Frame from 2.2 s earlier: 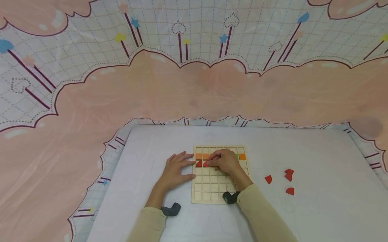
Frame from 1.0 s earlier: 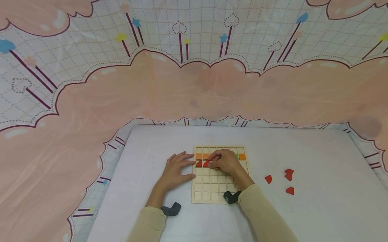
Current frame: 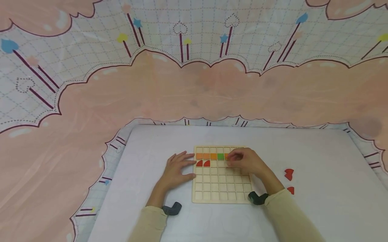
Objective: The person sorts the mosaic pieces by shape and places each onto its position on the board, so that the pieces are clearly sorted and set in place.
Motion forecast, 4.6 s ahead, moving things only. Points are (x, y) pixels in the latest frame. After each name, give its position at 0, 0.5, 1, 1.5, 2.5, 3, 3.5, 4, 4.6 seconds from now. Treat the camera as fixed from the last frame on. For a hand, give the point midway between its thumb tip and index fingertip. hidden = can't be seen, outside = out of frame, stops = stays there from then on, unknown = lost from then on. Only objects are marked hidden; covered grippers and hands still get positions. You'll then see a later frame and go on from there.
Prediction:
red quarter-circle mosaic piece: (269, 178) (269, 178) (268, 179) (269, 179) (241, 165) (224, 163) (215, 162) stops
right hand: (223, 161) (253, 168) (264, 178) (264, 180) (236, 164) (221, 160) (213, 161) stops

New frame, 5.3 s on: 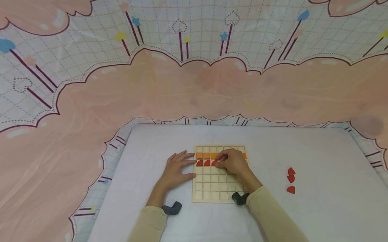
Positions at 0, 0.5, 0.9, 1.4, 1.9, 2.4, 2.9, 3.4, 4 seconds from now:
red quarter-circle mosaic piece: (292, 171) (292, 171) (292, 171) (292, 171) (292, 171) (290, 172) (284, 170) (252, 164) (225, 161)
right hand: (212, 162) (219, 161) (239, 158) (267, 164) (286, 169) (286, 171) (279, 168) (249, 162) (224, 159)

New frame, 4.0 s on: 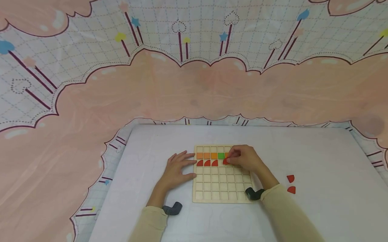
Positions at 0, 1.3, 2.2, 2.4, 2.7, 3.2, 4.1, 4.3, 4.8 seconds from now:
right hand: (224, 159) (220, 162) (222, 163) (227, 162) (238, 162) (264, 167) (285, 177) stops

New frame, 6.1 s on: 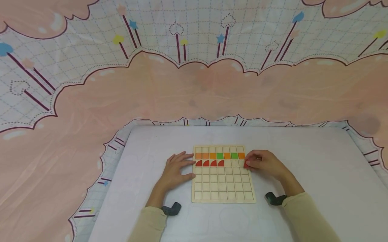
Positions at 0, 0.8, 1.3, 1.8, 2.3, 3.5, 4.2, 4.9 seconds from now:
red quarter-circle mosaic piece: (247, 165) (228, 162) stops
red quarter-circle mosaic piece: (290, 189) (290, 189) (290, 189) (290, 189) (290, 189) (290, 189) (285, 184) (283, 176)
right hand: (241, 162) (225, 160) (225, 161) (225, 163) (226, 163) (267, 175) (280, 182) (277, 178)

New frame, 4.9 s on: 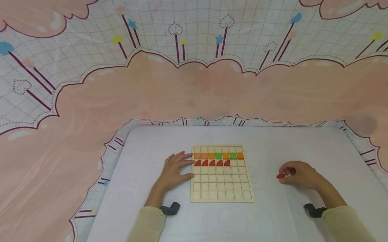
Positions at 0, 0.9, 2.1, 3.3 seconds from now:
red quarter-circle mosaic piece: (281, 176) (256, 166) (234, 162) (234, 163)
right hand: (275, 178) (251, 167) (230, 162) (232, 161)

